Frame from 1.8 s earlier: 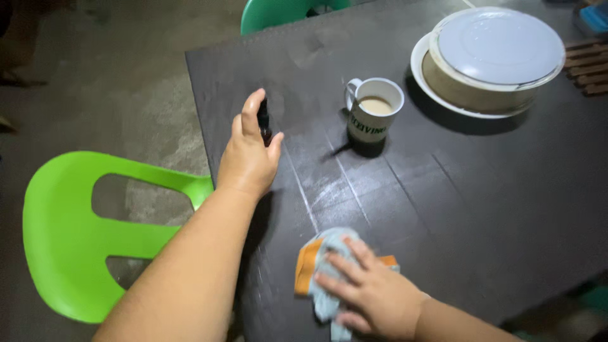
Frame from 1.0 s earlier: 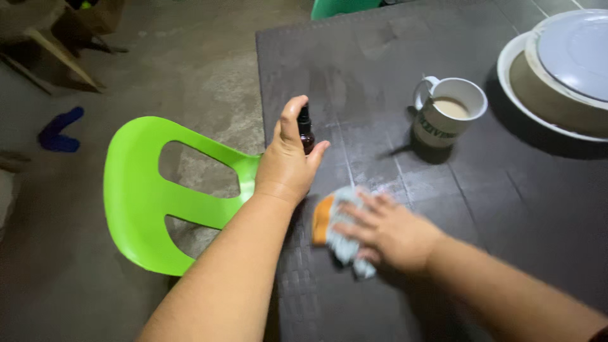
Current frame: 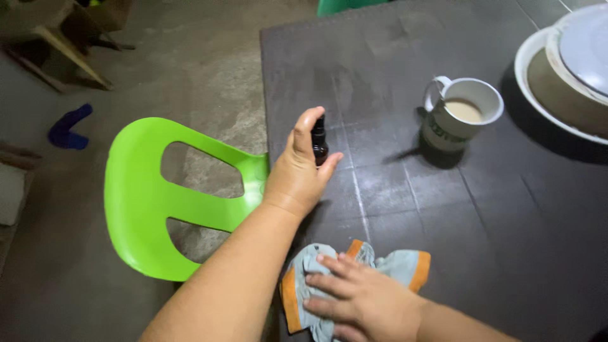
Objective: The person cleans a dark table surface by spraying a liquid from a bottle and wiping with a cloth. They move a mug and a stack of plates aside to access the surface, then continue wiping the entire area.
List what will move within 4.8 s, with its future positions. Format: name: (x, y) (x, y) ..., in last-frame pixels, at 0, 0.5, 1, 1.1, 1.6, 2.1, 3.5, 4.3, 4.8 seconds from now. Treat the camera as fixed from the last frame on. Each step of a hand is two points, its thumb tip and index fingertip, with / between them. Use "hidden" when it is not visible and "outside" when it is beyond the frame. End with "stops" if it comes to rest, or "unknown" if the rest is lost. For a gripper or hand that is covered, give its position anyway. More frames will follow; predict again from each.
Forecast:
brown spray bottle: (320, 154) (326, 156) (337, 161) (341, 159) (345, 165) (342, 166) (355, 169) (351, 167) (366, 169)
light blue cloth with orange trim: (342, 280) (355, 291) stops
white mug with green lettering: (460, 116) (460, 116) (455, 129) (456, 127) (459, 126) (517, 150) outside outside outside
left hand: (340, 156)/(315, 109) (349, 160)/(320, 114) (360, 160)/(316, 112) (363, 159)/(318, 112) (364, 164)/(328, 121) (362, 166)/(330, 123) (373, 169)/(345, 141) (371, 169)/(344, 150) (392, 169)/(360, 154)
right hand: (340, 330)/(308, 302) (455, 192)/(476, 164) (435, 149)/(495, 107) (431, 148)/(484, 108) (430, 144)/(483, 112) (483, 164)/(544, 141) outside outside (520, 228)/(566, 196)

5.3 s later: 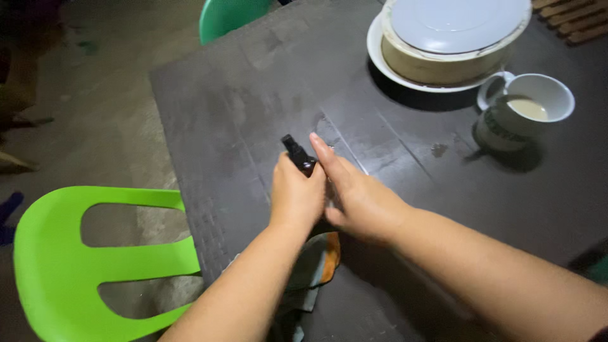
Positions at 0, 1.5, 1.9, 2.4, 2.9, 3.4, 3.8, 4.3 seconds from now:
brown spray bottle: (307, 166) (311, 148) (311, 153) (338, 139) (350, 119) (360, 127) (352, 101) (359, 80)
left hand: (327, 153)/(306, 163) (299, 245)/(277, 194) (299, 243)/(278, 194) (303, 232)/(278, 194) (306, 236)/(278, 195) (309, 239)/(278, 195) stops
right hand: (322, 211)/(312, 133) (288, 103)/(285, 80) (293, 98)/(281, 83) (321, 117)/(321, 90) (333, 98)/(332, 76) (345, 110)/(347, 92) (327, 72)/(333, 47) (329, 31)/(342, 46)

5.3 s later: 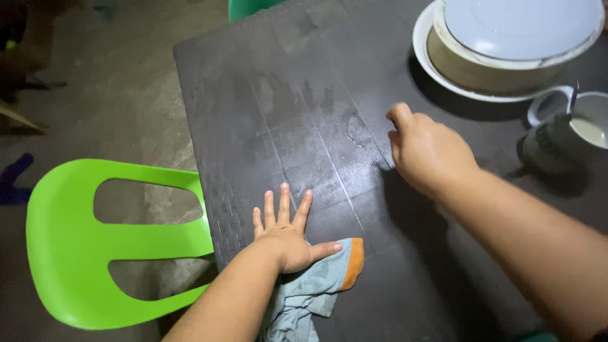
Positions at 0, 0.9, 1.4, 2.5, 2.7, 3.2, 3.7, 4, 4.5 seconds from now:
brown spray bottle: (404, 152) (314, 186) (247, 174) (268, 185) (268, 183) (252, 195) stops
light blue cloth with orange trim: (310, 285) (310, 285) (299, 289) (406, 205) (409, 182) (388, 162) (393, 115) (396, 100) (393, 186)
left hand: (342, 249)/(307, 192) (338, 206)/(328, 171) (275, 176)/(245, 152) (287, 186)/(257, 167) (286, 184)/(256, 169) (275, 192)/(255, 186) stops
right hand: (393, 134)/(396, 117) (301, 201)/(306, 150) outside/(249, 303) (374, 246)/(362, 200) (378, 217)/(367, 176) (378, 185)/(361, 150) (386, 133)/(376, 98) (399, 119)/(393, 85) (379, 204)/(373, 162)

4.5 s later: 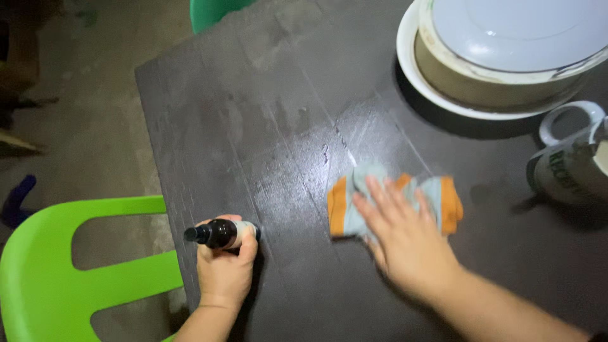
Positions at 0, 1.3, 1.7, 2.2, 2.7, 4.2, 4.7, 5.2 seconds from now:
brown spray bottle: (226, 234) (230, 234) (226, 238) (230, 239) (233, 238) (232, 244) (229, 256) (227, 258)
light blue cloth with orange trim: (389, 204) (394, 201) (379, 215) (383, 123) (314, 194) (362, 230) (394, 131) (320, 259)
left hand: (253, 228)/(236, 222) (257, 230)/(238, 224) (255, 231)/(237, 222) (254, 238)/(236, 228) (257, 237)/(237, 227) (246, 233)/(193, 192) (239, 246)/(199, 204) (240, 248)/(184, 211)
right hand: (367, 240)/(357, 193) (356, 229)/(359, 182) (376, 264)/(358, 216) (383, 155)/(370, 114) (318, 228)/(290, 195) (394, 262)/(346, 234) (392, 164)/(381, 124) (335, 296)/(302, 260)

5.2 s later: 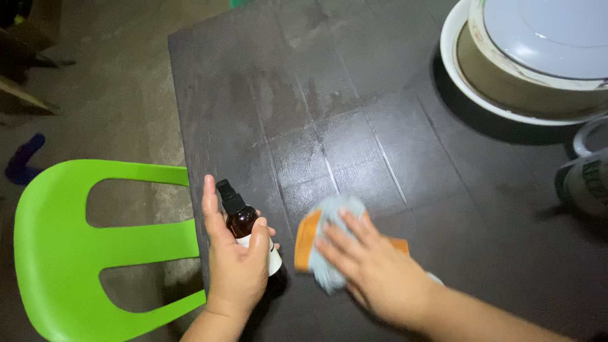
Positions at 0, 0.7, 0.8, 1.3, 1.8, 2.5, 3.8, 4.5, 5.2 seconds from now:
brown spray bottle: (249, 233) (255, 233) (258, 231) (261, 236) (255, 235) (253, 242) (277, 237) (261, 242) (230, 255)
light blue cloth with orange trim: (340, 243) (423, 137) (401, 147) (375, 231) (413, 166) (419, 201) (412, 223) (377, 219) (351, 260)
left hand: (263, 224)/(209, 182) (273, 225)/(199, 184) (275, 226)/(201, 184) (281, 230)/(205, 187) (275, 229)/(191, 192) (276, 237)/(210, 196) (303, 237)/(246, 185) (285, 238)/(213, 189) (210, 225)/(191, 173)
right hand: (350, 281)/(321, 242) (424, 175)/(414, 133) (407, 186)/(385, 139) (401, 265)/(358, 228) (410, 199)/(400, 156) (445, 239)/(408, 200) (432, 258)/(394, 221) (376, 255)/(353, 214) (353, 297)/(320, 253)

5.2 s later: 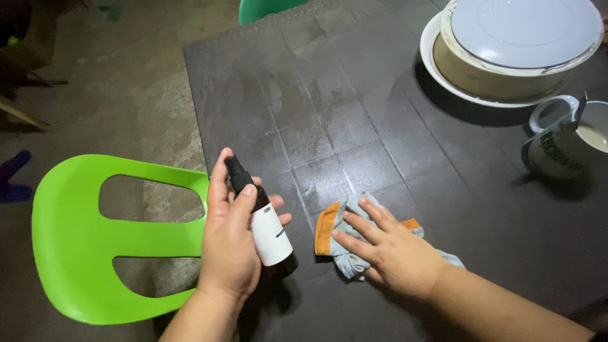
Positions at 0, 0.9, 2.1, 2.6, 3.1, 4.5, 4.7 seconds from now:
brown spray bottle: (263, 220) (164, 263) (210, 214) (216, 204) (249, 263) (228, 281) (214, 281)
light blue cloth with orange trim: (361, 237) (362, 241) (356, 238) (353, 239) (355, 243) (368, 200) (312, 225)
left hand: (250, 190)/(230, 152) (146, 208)/(167, 171) (221, 198)/(210, 161) (225, 194)/(212, 162) (259, 258)/(249, 225) (242, 278)/(234, 244) (234, 277)/(213, 235)
right hand: (364, 272)/(333, 232) (365, 278)/(338, 232) (359, 272)/(336, 229) (355, 274)/(332, 230) (354, 275)/(332, 231) (355, 233)/(358, 191) (307, 257)/(300, 213)

